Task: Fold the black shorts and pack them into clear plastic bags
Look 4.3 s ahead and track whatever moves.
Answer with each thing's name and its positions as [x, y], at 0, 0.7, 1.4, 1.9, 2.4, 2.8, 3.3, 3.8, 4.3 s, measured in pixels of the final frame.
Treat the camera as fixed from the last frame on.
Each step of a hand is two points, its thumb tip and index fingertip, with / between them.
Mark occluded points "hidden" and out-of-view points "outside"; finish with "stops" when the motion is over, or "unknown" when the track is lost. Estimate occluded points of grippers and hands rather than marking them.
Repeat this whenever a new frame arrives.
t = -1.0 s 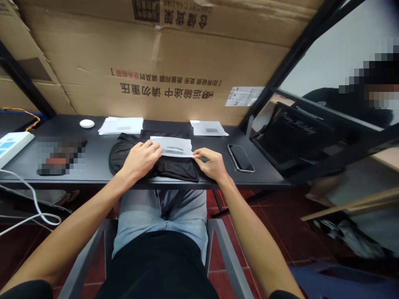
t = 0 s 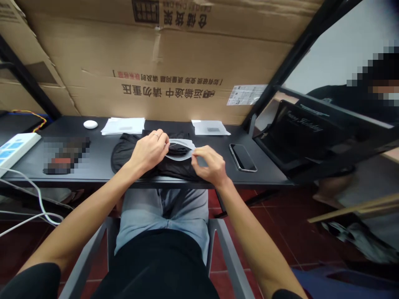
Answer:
frosted plastic bag: [178, 148] [168, 146] [120, 116] [126, 123] [122, 125] stops
black shorts: [178, 151] [169, 157] [177, 152] [183, 141] [184, 151] [187, 149] [167, 148] [164, 147] [158, 149]
left hand: [166, 142]/[165, 143] [163, 148]/[153, 152] [115, 103]/[106, 111] [121, 121]/[118, 119] [184, 157]/[183, 146] [182, 148]/[189, 140] [151, 152]/[152, 144] [146, 138]/[145, 133] [128, 145]/[129, 137]
right hand: [192, 156]/[187, 154] [176, 154]/[169, 154] [193, 151]/[187, 146] [197, 140]/[188, 134] [198, 149]/[190, 147] [191, 156]/[189, 156] [191, 156]/[187, 157] [192, 156]/[187, 157] [190, 152]/[188, 150]

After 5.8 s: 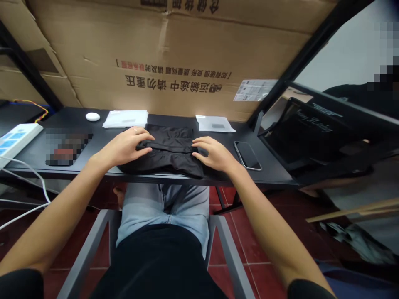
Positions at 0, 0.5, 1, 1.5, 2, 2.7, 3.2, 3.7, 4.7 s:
frosted plastic bag: [215, 124] [215, 124] [215, 124] [215, 124] [212, 122] [174, 121] [170, 143] [169, 141] [172, 144]
left hand: [149, 149]/[153, 143] [153, 116]/[153, 109] [163, 162]/[152, 140] [149, 138]/[137, 126] [149, 143]/[137, 131] [153, 140]/[146, 116] [166, 155]/[167, 151] [190, 153]/[191, 154] [160, 154]/[160, 150]
right hand: [194, 154]/[190, 150] [193, 122]/[193, 118] [167, 165]/[174, 142] [203, 128]/[204, 121] [218, 130]/[218, 124] [193, 129]/[188, 127] [192, 154]/[184, 154] [194, 154]/[189, 157] [194, 152]/[197, 154]

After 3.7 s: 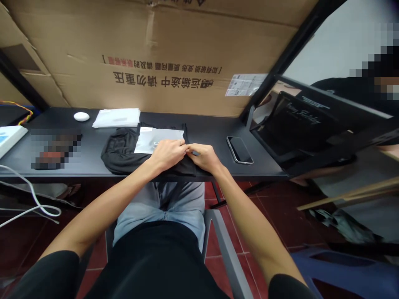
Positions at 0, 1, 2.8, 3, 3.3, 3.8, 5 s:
frosted plastic bag: [159, 139] [161, 142] [116, 112] [117, 116] stops
black shorts: hidden hidden [181, 136] [183, 137] [178, 135] [183, 141] [168, 144]
left hand: [183, 150]/[184, 151] [153, 152]/[153, 148] [97, 105]/[99, 108] [100, 108]/[102, 110] [135, 109]/[139, 107] [181, 149]/[183, 146] [163, 149]/[159, 137]
right hand: [187, 151]/[183, 154] [187, 149]/[190, 151] [187, 139]/[190, 132] [189, 136]/[194, 131] [187, 135]/[186, 133] [192, 141]/[191, 141] [189, 147]/[184, 149]

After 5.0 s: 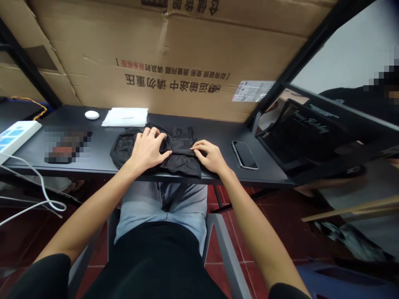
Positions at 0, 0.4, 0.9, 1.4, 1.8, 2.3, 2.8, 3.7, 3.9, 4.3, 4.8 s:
black shorts: [174, 145] [158, 140] [160, 141] [158, 152] [160, 159] [164, 154] [161, 151] stops
left hand: [169, 150]/[165, 138] [133, 129]/[130, 116] [132, 129]/[134, 123] [120, 147]/[122, 143] [134, 173]/[147, 161] [148, 143]/[153, 142] [154, 120]/[158, 113] [142, 152]/[141, 139] stops
right hand: [195, 150]/[190, 151] [194, 150]/[190, 151] [191, 142]/[188, 136] [199, 155]/[200, 154] [194, 179]/[187, 176] [189, 153]/[187, 152] [188, 127]/[192, 121] [187, 156]/[189, 145] stops

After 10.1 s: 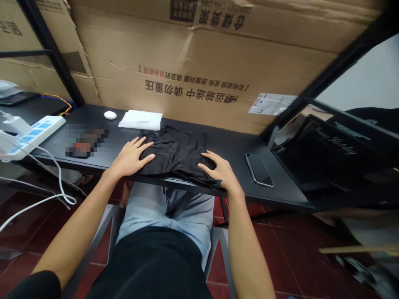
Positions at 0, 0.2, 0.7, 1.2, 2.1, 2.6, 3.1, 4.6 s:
left hand: [153, 154]/[152, 143] [155, 149]/[153, 136] [171, 133]/[173, 125] [167, 128]/[171, 127] [144, 176]/[152, 168] [135, 168]/[141, 169] [145, 144]/[146, 140] [183, 141]/[181, 135]
right hand: [198, 164]/[200, 154] [200, 160]/[202, 153] [200, 136]/[199, 131] [205, 137]/[202, 134] [205, 194]/[201, 177] [211, 180]/[205, 175] [204, 151]/[205, 152] [189, 147]/[185, 144]

